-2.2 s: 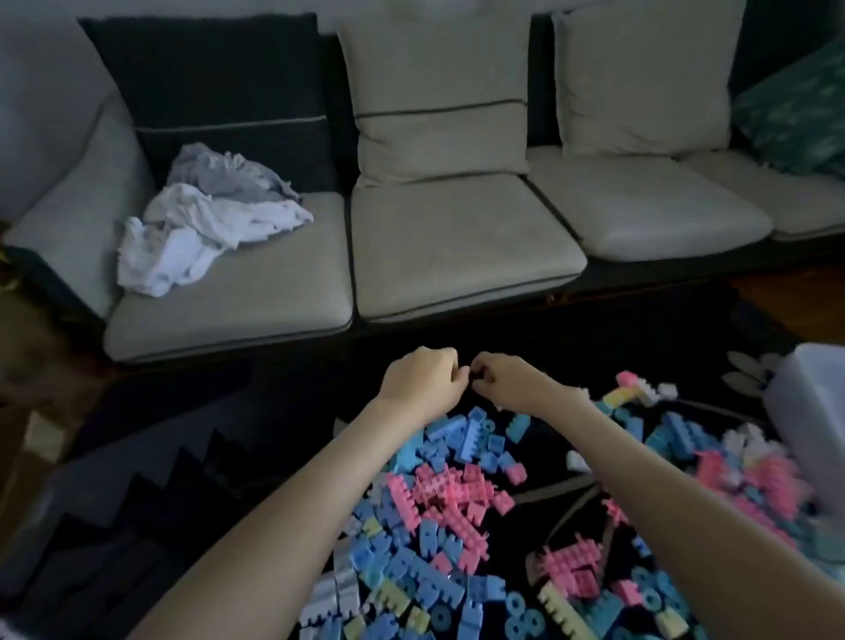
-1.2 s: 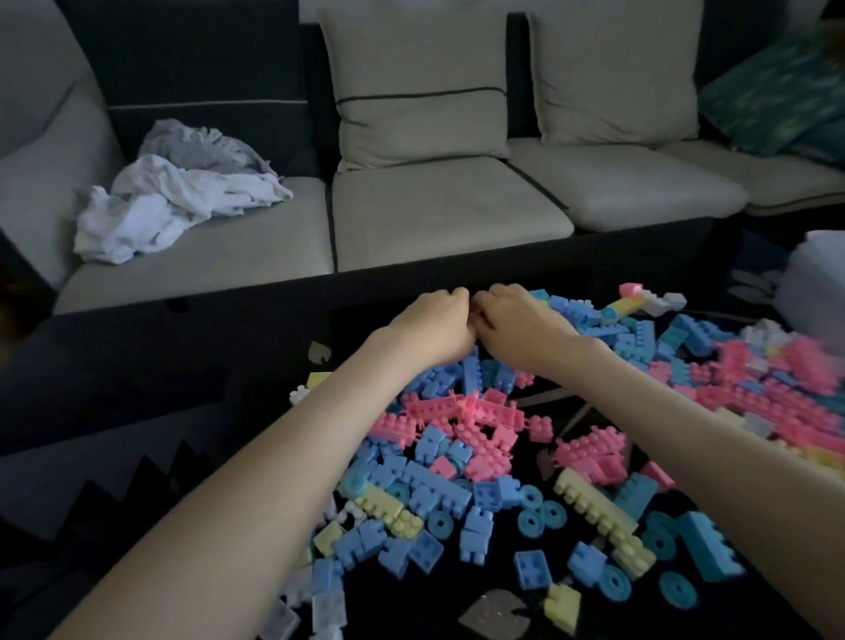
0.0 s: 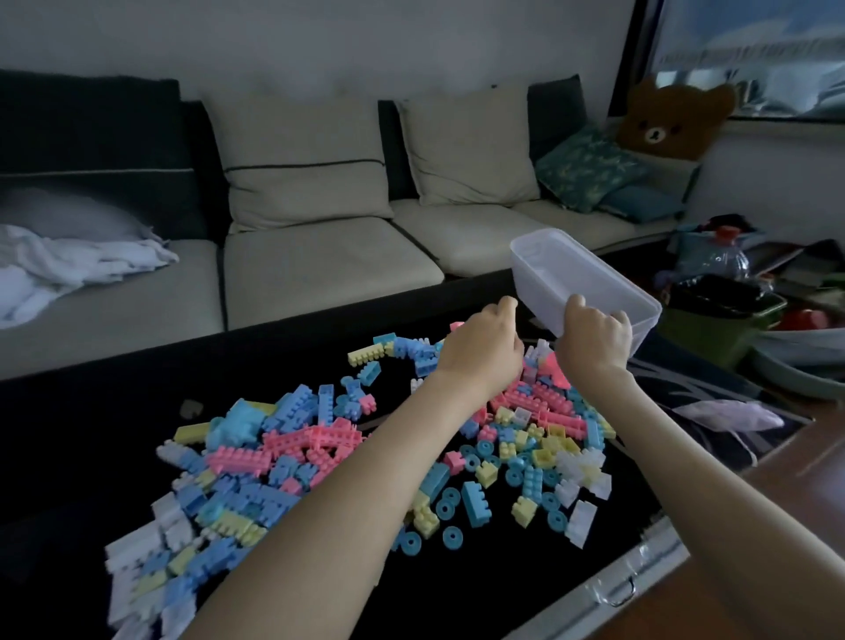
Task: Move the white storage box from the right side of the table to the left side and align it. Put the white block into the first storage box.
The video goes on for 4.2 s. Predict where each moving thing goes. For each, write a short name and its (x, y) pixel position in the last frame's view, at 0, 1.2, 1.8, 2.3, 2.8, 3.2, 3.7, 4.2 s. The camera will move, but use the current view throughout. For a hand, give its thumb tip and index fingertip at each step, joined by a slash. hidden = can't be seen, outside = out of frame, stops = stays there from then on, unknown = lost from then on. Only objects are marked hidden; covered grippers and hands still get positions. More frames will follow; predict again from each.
stack of white storage boxes: (581, 288) outside outside outside outside outside outside outside
white studded block: hidden hidden hidden hidden hidden hidden (136, 548) (7, 540)
left hand: (515, 325)/(511, 292) outside outside outside outside outside outside outside/(5, 521)
right hand: (575, 325)/(578, 315) outside (24, 562)/outside (10, 585)/(5, 535) outside outside (102, 572)/(125, 540) (15, 498)/outside

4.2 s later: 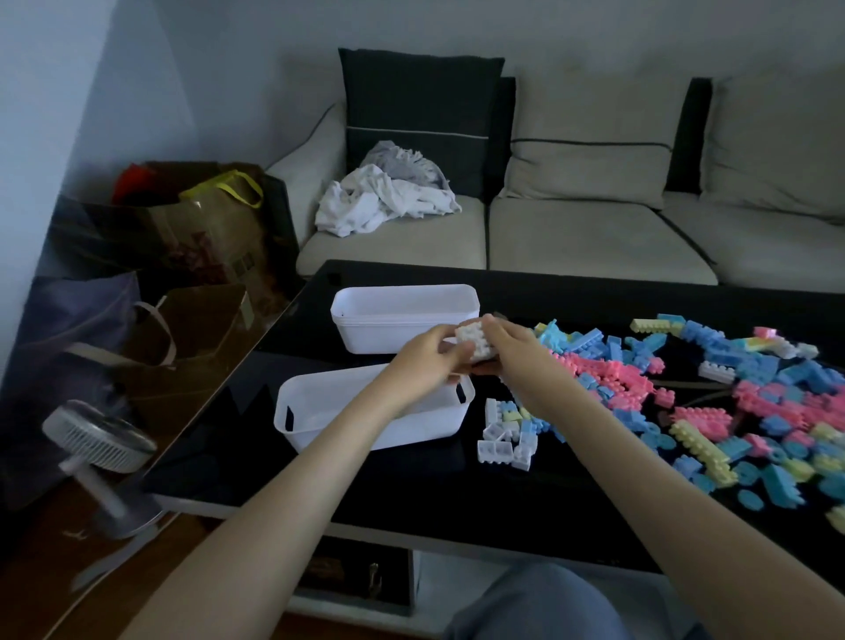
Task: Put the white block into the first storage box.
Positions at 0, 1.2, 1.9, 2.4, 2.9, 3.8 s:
bunch of white blocks: (499, 449) (501, 448) (475, 371) (435, 388) (399, 403) (399, 403)
small white blocks: hidden hidden (524, 450) (524, 450) (533, 446) (548, 448)
left hand: (472, 341)/(467, 331) (497, 406)/(489, 389) (492, 384)/(485, 370) (410, 380)/(421, 353) (538, 452)/(514, 424) (554, 465)/(525, 433)
right hand: (483, 320)/(458, 331) (490, 408)/(479, 401) (477, 331)/(472, 303) (506, 396)/(485, 390) (517, 420)/(524, 432) (540, 429)/(518, 418)

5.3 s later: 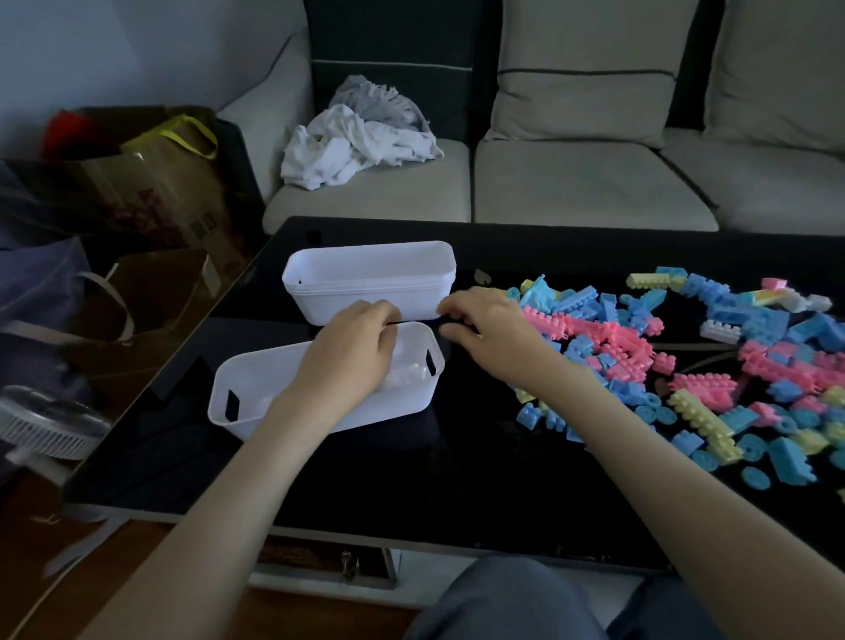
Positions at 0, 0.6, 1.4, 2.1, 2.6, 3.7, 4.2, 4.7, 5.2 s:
small white block: hidden hidden (439, 421) (460, 377) hidden hidden hidden hidden hidden
white ridged block: (478, 305) (478, 305) (478, 305) (478, 305) (478, 305) hidden hidden (475, 354) (373, 337)
white square block: hidden hidden hidden hidden hidden (541, 372) (537, 372) (555, 345) (464, 314)
long yellow block: (493, 295) (493, 295) (493, 295) (493, 295) (493, 295) (479, 289) (469, 292) stops
left hand: (388, 318)/(396, 314) (396, 349)/(386, 369) (320, 347)/(314, 324) (346, 352)/(325, 343) (386, 270)/(397, 265) (459, 316)/(453, 310) (490, 331)/(483, 310) (516, 334)/(506, 340) (412, 314)/(394, 317)
right hand: (440, 325)/(436, 308) (481, 330)/(473, 318) (425, 388)/(438, 391) (472, 383)/(462, 381) (477, 324)/(460, 310) (535, 381)/(510, 366) (526, 376)/(517, 366) (541, 349)/(534, 338) (449, 321)/(444, 299)

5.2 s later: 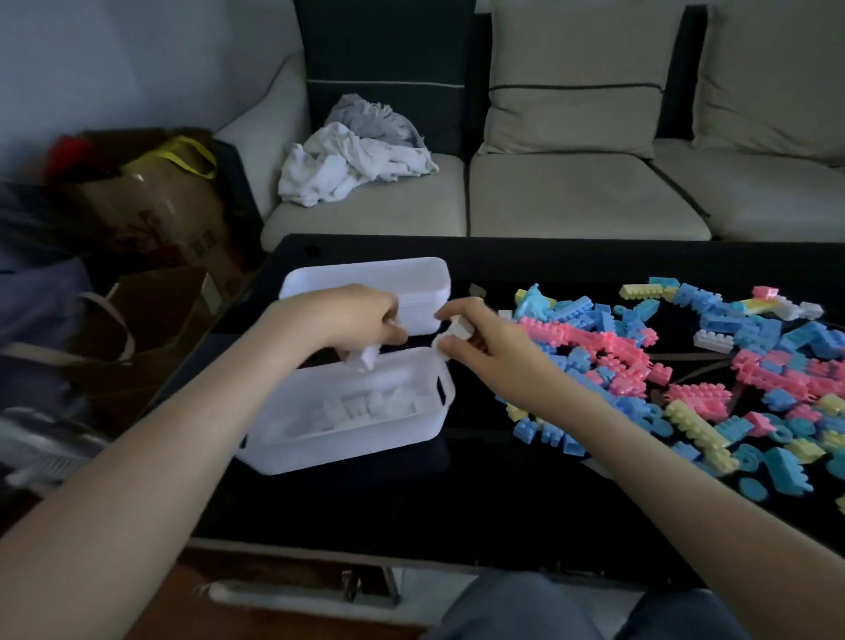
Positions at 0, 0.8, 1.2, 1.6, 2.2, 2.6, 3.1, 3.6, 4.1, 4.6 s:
small translucent white block: hidden hidden hidden hidden (521, 361) (522, 341) (396, 334) hidden hidden hidden
left hand: (405, 332)/(387, 335) (464, 304)/(468, 292) (477, 333)/(481, 334) (508, 358)/(495, 342) (507, 342)/(500, 345) (469, 317)/(486, 319) (381, 353)/(376, 344) (537, 331)/(534, 299) (673, 398)/(673, 356) (720, 374)/(740, 304)
right hand: (440, 339)/(436, 316) (493, 309)/(480, 308) (512, 339)/(501, 345) (520, 363)/(510, 354) (519, 320)/(508, 323) (508, 347)/(503, 340) (380, 358)/(375, 328) (562, 347)/(547, 286) (715, 345)/(713, 328) (694, 356)/(698, 339)

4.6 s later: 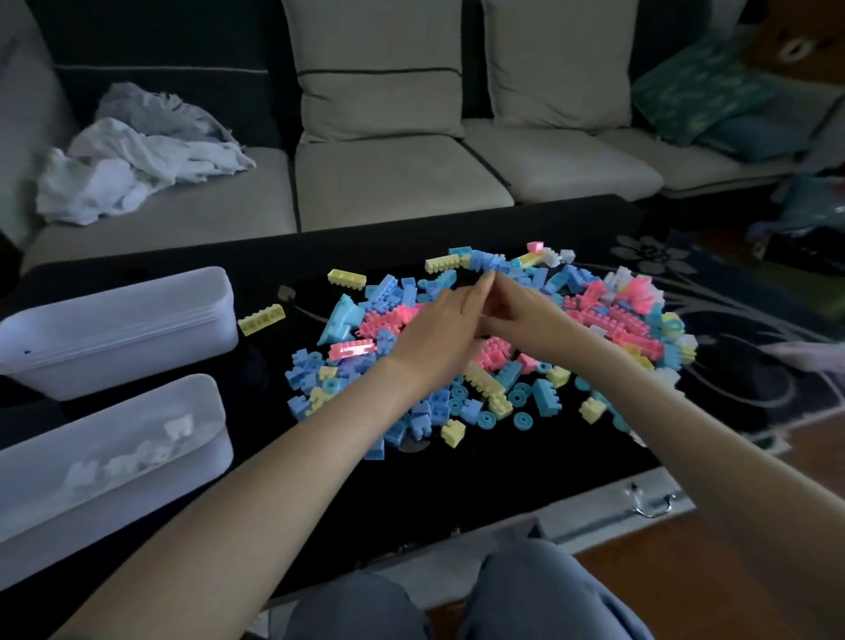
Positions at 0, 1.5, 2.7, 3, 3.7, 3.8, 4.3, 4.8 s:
handful of white blocks: hidden (565, 376) (88, 488) (88, 488) hidden hidden hidden hidden
few translucent white blocks: hidden hidden hidden hidden (546, 350) (538, 352) (516, 314) (279, 361)
left hand: (487, 330)/(489, 265) (522, 376)/(518, 371) (102, 441)/(76, 421) (388, 370)/(380, 352) (531, 362)/(525, 349) (527, 350)/(514, 332) (461, 357)/(480, 355) (278, 341)/(299, 349)
right hand: (464, 319)/(468, 302) (582, 370)/(592, 364) (147, 431)/(156, 407) (492, 326)/(477, 330) (544, 353)/(547, 343) (541, 356)/(537, 340) (506, 319)/(510, 304) (281, 355)/(269, 344)

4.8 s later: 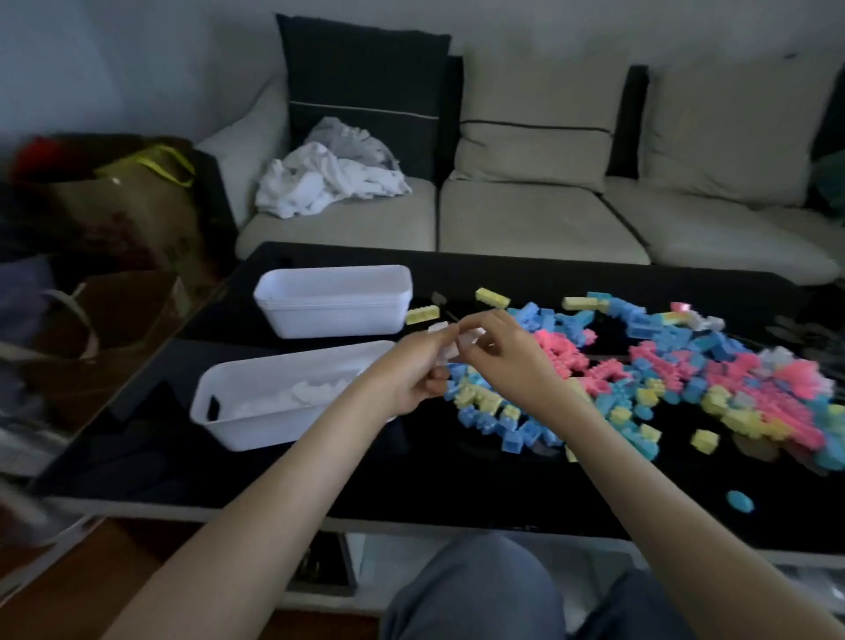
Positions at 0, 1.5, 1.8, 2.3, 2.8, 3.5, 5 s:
small white brick: hidden hidden hidden (801, 428) (802, 408) (804, 384) (434, 316)
left hand: (461, 328)/(475, 338) (691, 423)/(674, 379) (728, 381)/(742, 374) (730, 397)/(718, 391) (748, 345)/(761, 343) (737, 374)/(723, 367) (390, 339)/(375, 346)
right hand: (463, 339)/(454, 329) (763, 403)/(779, 380) (812, 426)/(795, 416) (804, 434)/(787, 414) outside/(843, 354) (795, 389)/(794, 373) (433, 317)/(426, 307)

